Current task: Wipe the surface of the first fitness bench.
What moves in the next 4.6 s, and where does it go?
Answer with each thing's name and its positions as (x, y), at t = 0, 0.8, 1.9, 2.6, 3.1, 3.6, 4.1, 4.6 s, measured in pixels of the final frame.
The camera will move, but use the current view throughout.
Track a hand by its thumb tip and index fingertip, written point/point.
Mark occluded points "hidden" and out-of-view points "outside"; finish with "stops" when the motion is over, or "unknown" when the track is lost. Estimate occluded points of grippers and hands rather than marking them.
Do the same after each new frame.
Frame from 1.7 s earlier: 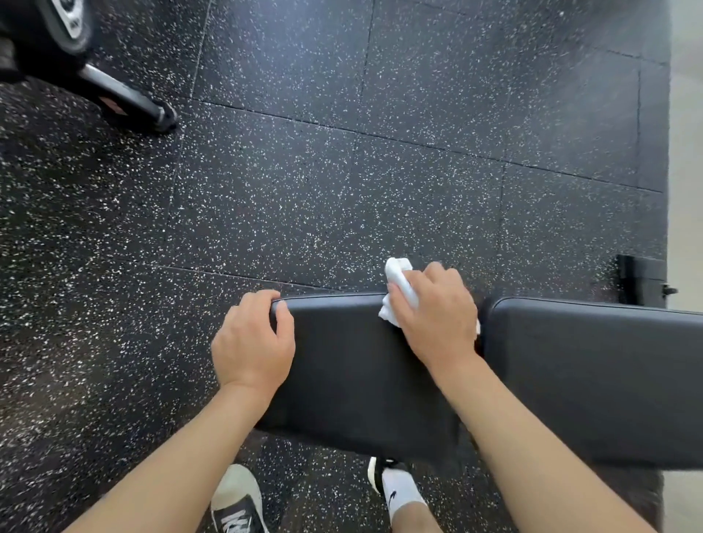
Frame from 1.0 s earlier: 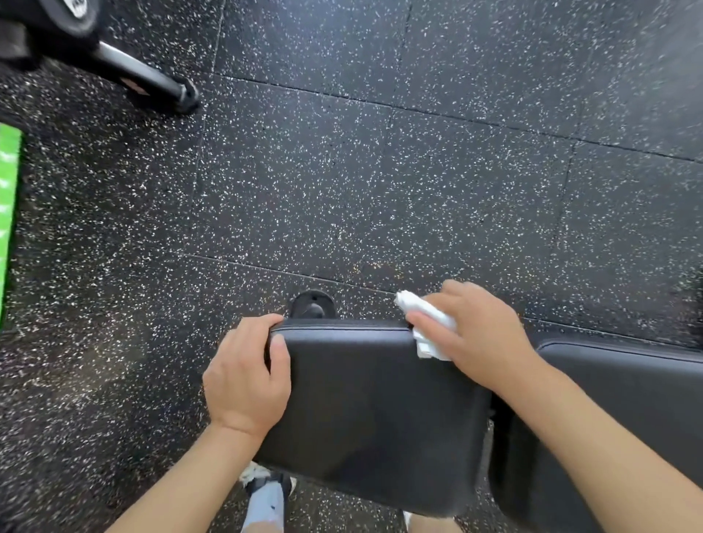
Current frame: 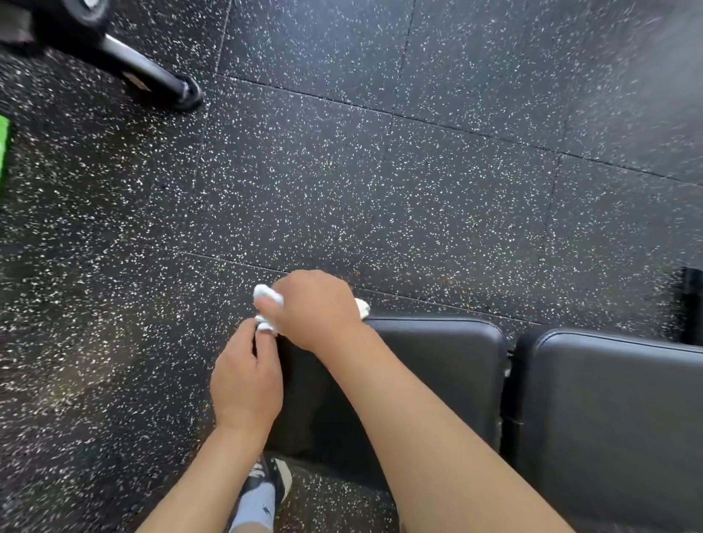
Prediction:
white cleaning cloth: (270, 303) (230, 336) (246, 357) (457, 390) (477, 308) (488, 378) (482, 454) (510, 348)
left hand: (261, 327)/(272, 344) (237, 363)/(263, 366) (211, 342)/(254, 340) (426, 305)/(395, 327) (434, 304)/(405, 326) (446, 338)/(412, 332) stops
right hand: (270, 290)/(296, 314) (210, 325)/(250, 335) (245, 366)/(248, 343) (455, 405)/(460, 364) (473, 320)/(490, 297) (487, 380)/(501, 376) (478, 462)/(490, 458) (498, 357)/(506, 366)

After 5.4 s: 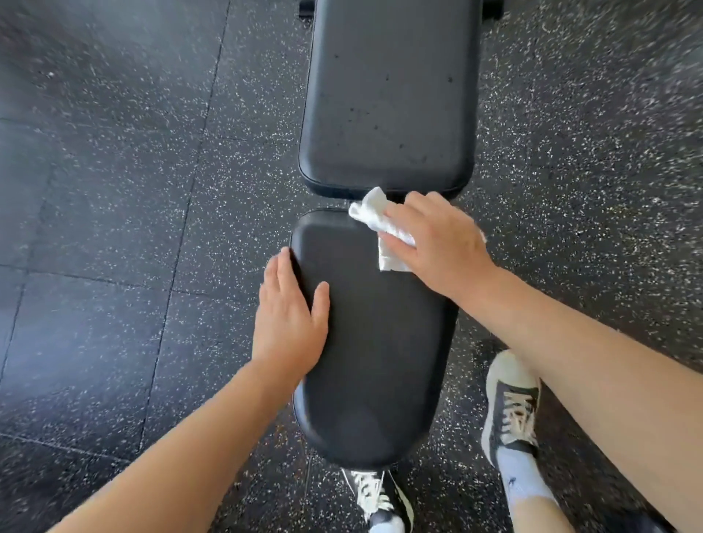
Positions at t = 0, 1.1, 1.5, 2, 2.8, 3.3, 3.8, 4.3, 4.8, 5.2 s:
white cleaning cloth: (383, 224) (437, 375) (475, 243) (453, 403) (459, 350) (479, 258) (515, 222) (448, 152) (415, 159) (315, 154)
left hand: (321, 284)/(286, 251) (410, 278)/(411, 229) (412, 279)/(411, 231) (410, 279)/(409, 231) (407, 279)/(408, 228) (408, 281)/(405, 230) (412, 281)/(405, 233) (341, 217)/(327, 192) (295, 211)/(303, 227) (295, 214)/(309, 234)
right hand: (387, 230)/(392, 213) (430, 394)/(442, 374) (478, 244)/(478, 248) (455, 405)/(448, 389) (456, 349)/(454, 352) (477, 255)/(479, 271) (511, 229)/(516, 216) (451, 162)/(448, 154) (420, 171)/(422, 159) (339, 165)/(340, 159)

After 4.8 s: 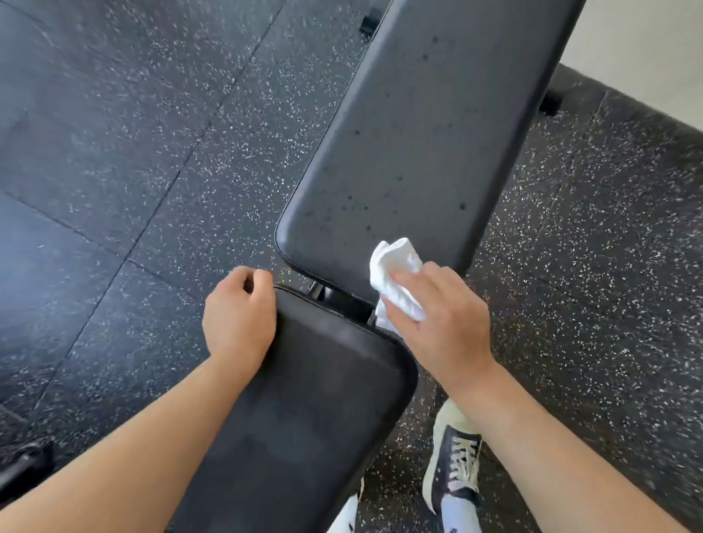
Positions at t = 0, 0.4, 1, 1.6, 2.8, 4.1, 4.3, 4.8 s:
white cleaning cloth: (395, 279) (294, 236) (267, 221) (368, 254) (278, 219) (268, 196) (335, 266) (259, 230)
left hand: (254, 278)/(260, 292) (254, 280)/(262, 307) (256, 279)/(265, 300) (256, 279)/(267, 295) (256, 278)/(267, 294) (256, 277)/(267, 294) (256, 279)/(266, 297) (257, 278)/(263, 303)
right hand: (395, 293)/(402, 283) (315, 255)/(318, 250) (286, 238)/(288, 233) (372, 254)/(382, 252) (291, 242)/(295, 228) (280, 218)/(289, 205) (352, 272)/(350, 262) (278, 249)/(285, 242)

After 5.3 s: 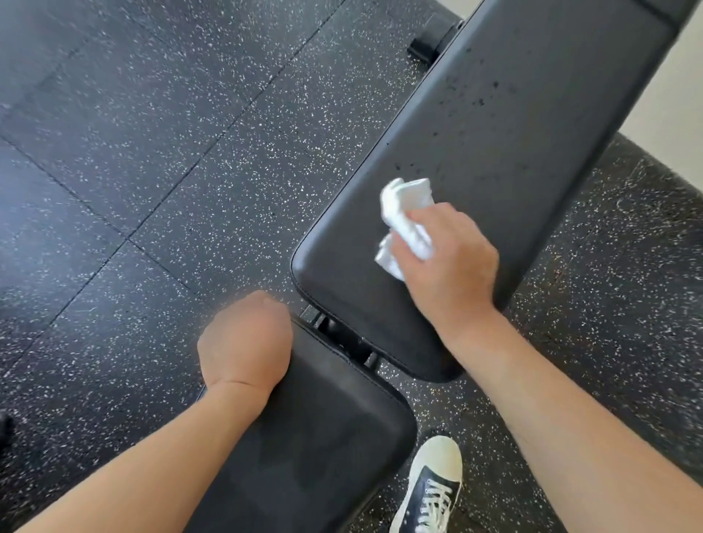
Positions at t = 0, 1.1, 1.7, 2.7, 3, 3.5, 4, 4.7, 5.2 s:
white cleaning cloth: (404, 223) (474, 227) (508, 210) (424, 225) (377, 264) (377, 142) (421, 154) (446, 146) (513, 162)
left hand: (262, 307)/(266, 327) (292, 256)/(299, 260) (309, 199)/(310, 222) (307, 209)/(314, 239) (305, 210)/(317, 236) (304, 211)/(314, 237) (302, 212)/(312, 237) (306, 210)/(312, 237) (328, 194)/(324, 222)
right hand: (399, 235)/(415, 232) (471, 233)/(484, 225) (513, 215)/(519, 215) (429, 243)/(432, 224) (393, 273)/(379, 247) (376, 158)/(377, 137) (430, 160)/(425, 138) (452, 152)/(453, 133) (515, 168)/(507, 142)

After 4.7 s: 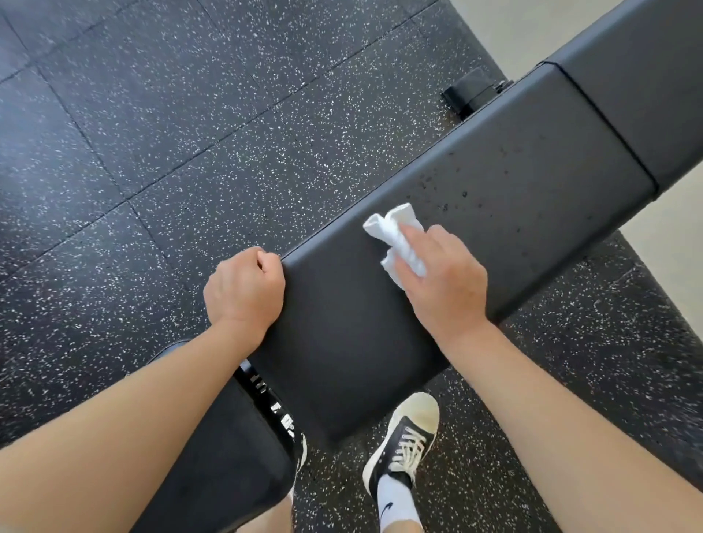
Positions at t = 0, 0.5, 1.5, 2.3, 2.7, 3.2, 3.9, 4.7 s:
white cleaning cloth: (398, 241) (451, 276) (320, 315) (327, 325) (426, 235) (441, 180) (367, 173) (328, 202)
left hand: (258, 258)/(257, 282) (278, 252)/(271, 274) stops
right hand: (401, 248)/(409, 229) (450, 283)/(454, 255) (324, 346)/(327, 317) (335, 354)/(336, 323) (415, 250)/(428, 235) (435, 194)/(448, 179) (361, 195)/(373, 176) (342, 216)/(339, 187)

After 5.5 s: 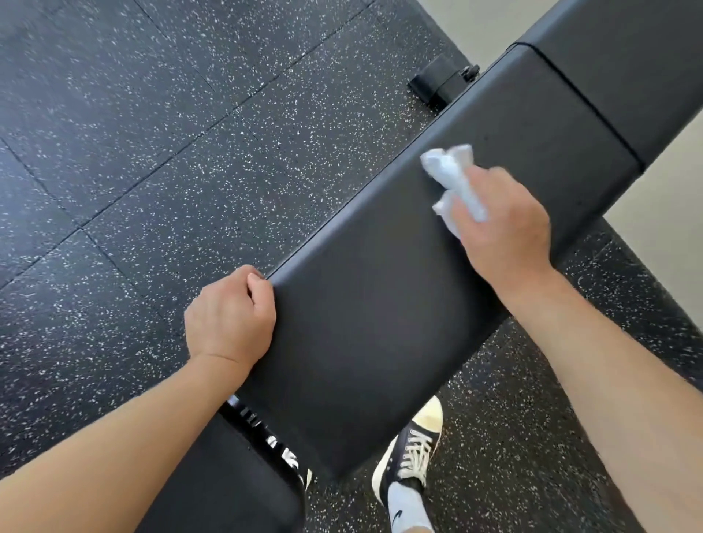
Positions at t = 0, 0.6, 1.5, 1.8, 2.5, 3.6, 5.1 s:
white cleaning cloth: (455, 185) (464, 217) (504, 231) (378, 306) (401, 239) (446, 103) (429, 127)
left hand: (251, 278)/(255, 299) (292, 263)/(291, 255) (349, 181)/(341, 216) (354, 182)/(341, 214) (345, 184)/(339, 215) stops
right hand: (447, 198)/(459, 171) (459, 226)/(475, 200) (490, 249)/(517, 221) (384, 344)/(395, 308) (406, 274)/(427, 248) (430, 130)/(455, 113) (420, 153)/(441, 131)

